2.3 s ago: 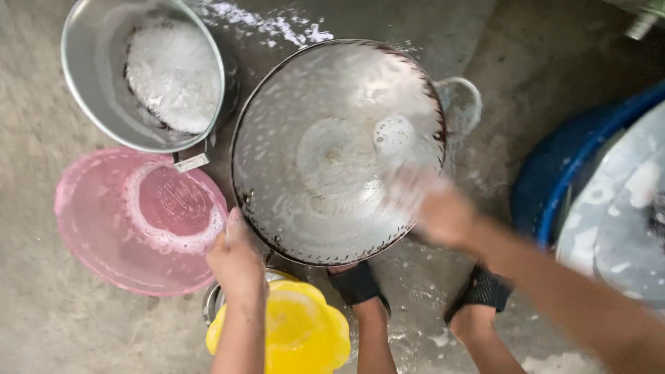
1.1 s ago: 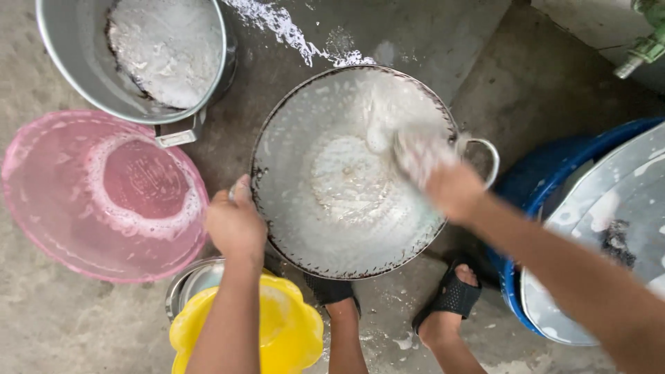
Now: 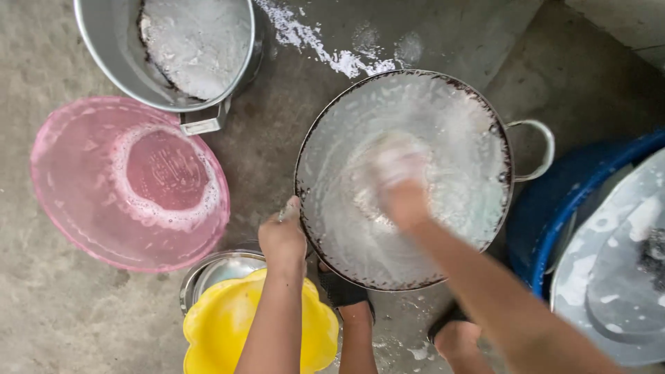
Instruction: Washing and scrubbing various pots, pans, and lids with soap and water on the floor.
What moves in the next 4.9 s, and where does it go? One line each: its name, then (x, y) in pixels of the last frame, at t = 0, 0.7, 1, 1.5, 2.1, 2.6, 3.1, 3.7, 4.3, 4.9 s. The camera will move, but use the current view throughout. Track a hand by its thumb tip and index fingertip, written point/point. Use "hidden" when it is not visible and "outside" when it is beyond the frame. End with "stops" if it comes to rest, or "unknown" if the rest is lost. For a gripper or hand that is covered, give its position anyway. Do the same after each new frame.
two-handled metal wok: (403, 180) (421, 212) (421, 212) (399, 205) (406, 176) (390, 176) (394, 146) (376, 142) (372, 129) (390, 129)
beige mesh dishcloth: (395, 162) (315, 254) (344, 229) (464, 214) (495, 147) (489, 193) (332, 189) (403, 176) (443, 145) (322, 208)
left hand: (295, 200)/(301, 218) (271, 259)/(317, 243) (320, 260)/(326, 237) (274, 200)/(280, 231) (272, 205)/(280, 229) (272, 203)/(278, 225) (293, 197)/(297, 221) (293, 191)/(297, 217) (291, 180)/(296, 208) (282, 159)/(296, 197)
right hand: (384, 182)/(378, 162) (307, 272)/(323, 238) (336, 214)/(337, 225) (505, 191)/(490, 180) (519, 131)/(525, 136) (474, 192)/(489, 178) (324, 202)/(333, 163) (385, 188)/(394, 154) (421, 166)/(429, 126) (325, 197)/(319, 178)

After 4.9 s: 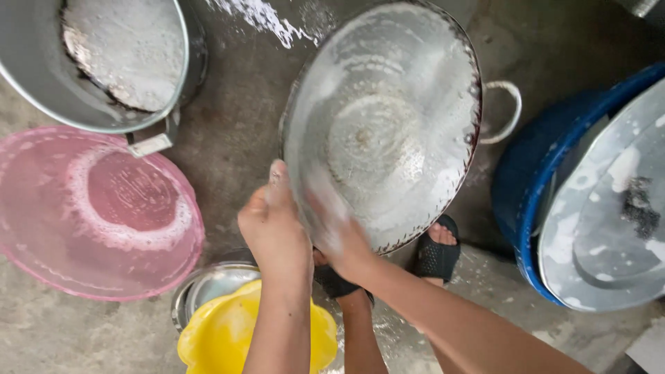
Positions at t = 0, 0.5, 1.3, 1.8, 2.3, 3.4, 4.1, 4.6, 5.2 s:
two-handled metal wok: (382, 129) (376, 140) (346, 125) (393, 132) (379, 133) (377, 127) (378, 120) (378, 126) (379, 132)
beige mesh dishcloth: (324, 208) (305, 182) (347, 204) (351, 192) (430, 113) (386, 213) (425, 164) (388, 218) (443, 116)
left hand: (278, 168)/(298, 204) (272, 170)/(284, 210) (225, 98)/(217, 131) (375, 248)/(385, 246) (326, 258)/(346, 255) (285, 230)/(306, 246) (283, 221)/(302, 249) (280, 221)/(298, 240) (286, 217)/(302, 236)
right hand: (326, 197)/(317, 177) (288, 201)/(305, 161) (338, 223)/(331, 194) (339, 219)/(333, 178) (415, 149)/(395, 116) (370, 226)/(359, 206) (387, 176)/(383, 168) (388, 234)/(365, 217) (445, 153)/(425, 127)

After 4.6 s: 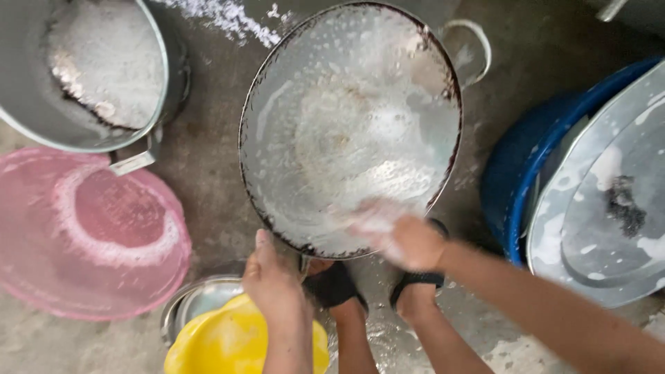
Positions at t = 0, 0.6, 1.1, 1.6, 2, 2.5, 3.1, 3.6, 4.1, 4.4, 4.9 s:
two-handled metal wok: (350, 131) (353, 136) (353, 143) (350, 141) (335, 134) (330, 130) (337, 142) (339, 145) (336, 138) (342, 152) (339, 167)
beige mesh dishcloth: (372, 222) (420, 118) (392, 214) (358, 69) (301, 189) (362, 181) (387, 159) (291, 84) (343, 215) (329, 218) (335, 218)
left hand: (260, 232)/(279, 250) (267, 228)/(285, 246) (266, 231)/(282, 250) (275, 229)/(292, 244) (270, 221)/(289, 228) (266, 219)/(288, 230) (265, 223)/(284, 235) (260, 221)/(272, 239) (258, 215)/(272, 232) (260, 226)/(270, 238) (266, 261)/(255, 261)
right hand: (373, 239)/(349, 223) (425, 154)/(403, 130) (404, 233)/(382, 216) (398, 104)/(359, 87) (304, 212)/(294, 176) (349, 206)/(343, 162) (373, 199)/(366, 164) (306, 131)/(290, 101) (345, 237)/(336, 205) (344, 228)/(341, 199) (374, 236)/(369, 219)

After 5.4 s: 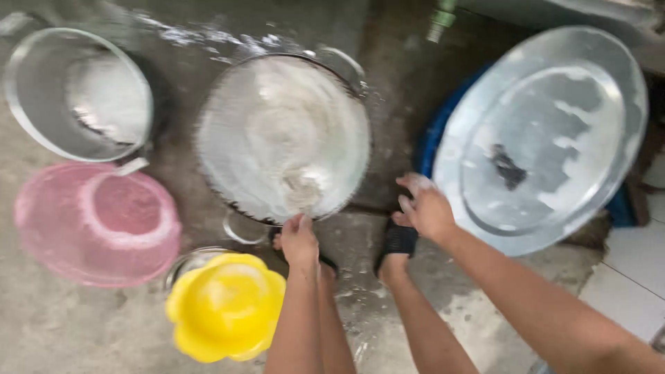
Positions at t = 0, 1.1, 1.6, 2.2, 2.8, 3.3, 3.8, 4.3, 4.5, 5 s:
beige mesh dishcloth: (299, 189) (299, 189) (299, 189) (312, 190) (420, 72) (405, 58) (392, 55) (390, 72) (391, 78) (406, 106)
dark steel wool scrubber: (507, 166) (500, 198) (357, 198) (304, 197) (441, 89) hidden hidden hidden hidden hidden
left hand: (309, 223)/(309, 222) (367, 203)/(368, 202) (315, 213)/(313, 214) (313, 206)/(299, 206) (452, 83)/(433, 75) (427, 66)/(400, 59) (399, 70)/(391, 75) (396, 94)/(389, 94) (397, 101)/(387, 107) (428, 113)/(434, 118)
right hand: (404, 202)/(402, 185) (493, 209)/(514, 195) (356, 223)/(365, 206) (361, 160)/(357, 157) outside outside (385, 72)/(383, 72) (392, 94)/(391, 88) (403, 114)/(404, 114) (428, 94)/(428, 97)

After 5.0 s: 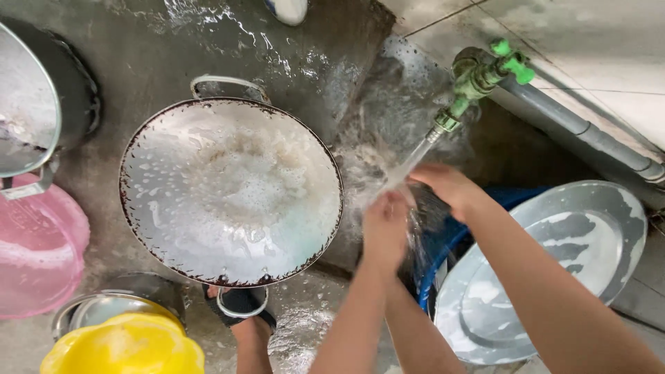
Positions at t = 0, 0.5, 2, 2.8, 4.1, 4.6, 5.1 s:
beige mesh dishcloth: (376, 179) (373, 186) (404, 201) (401, 205) (406, 166) (460, 198) (525, 237)
dark steel wool scrubber: hidden (420, 231) (461, 237) hidden hidden hidden outside
left hand: (396, 199)/(402, 205) (381, 182)/(388, 183) (396, 145)/(389, 156) (380, 146)/(342, 150) (391, 131)/(387, 144) (430, 76)/(380, 35) (457, 111)/(486, 49)
right hand: (404, 175)/(403, 173) (402, 226)/(403, 207) (426, 211)/(421, 211) (398, 209)/(388, 196) (404, 139)/(378, 145) (368, 140)/(358, 144) (473, 214)/(455, 204)

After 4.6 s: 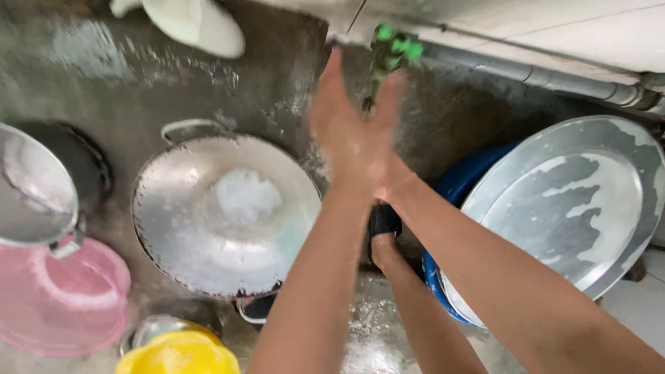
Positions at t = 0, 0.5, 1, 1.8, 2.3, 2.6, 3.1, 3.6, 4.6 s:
beige mesh dishcloth: (448, 200) (528, 233) outside outside outside outside outside outside hidden
left hand: (386, 84)/(331, 56) (425, 109)/(438, 44) (612, 277)/(611, 244) (568, 257)/(564, 240) (556, 252)/(553, 235) (604, 264)/(599, 245) (600, 275)/(592, 261) (582, 264)/(573, 251) (251, 292)/(247, 283)
right hand: (359, 147)/(352, 152) (477, 203)/(455, 196) outside outside (604, 221)/(608, 207) outside (631, 210)/(642, 208) (654, 221)/outside (381, 228)/(382, 206)

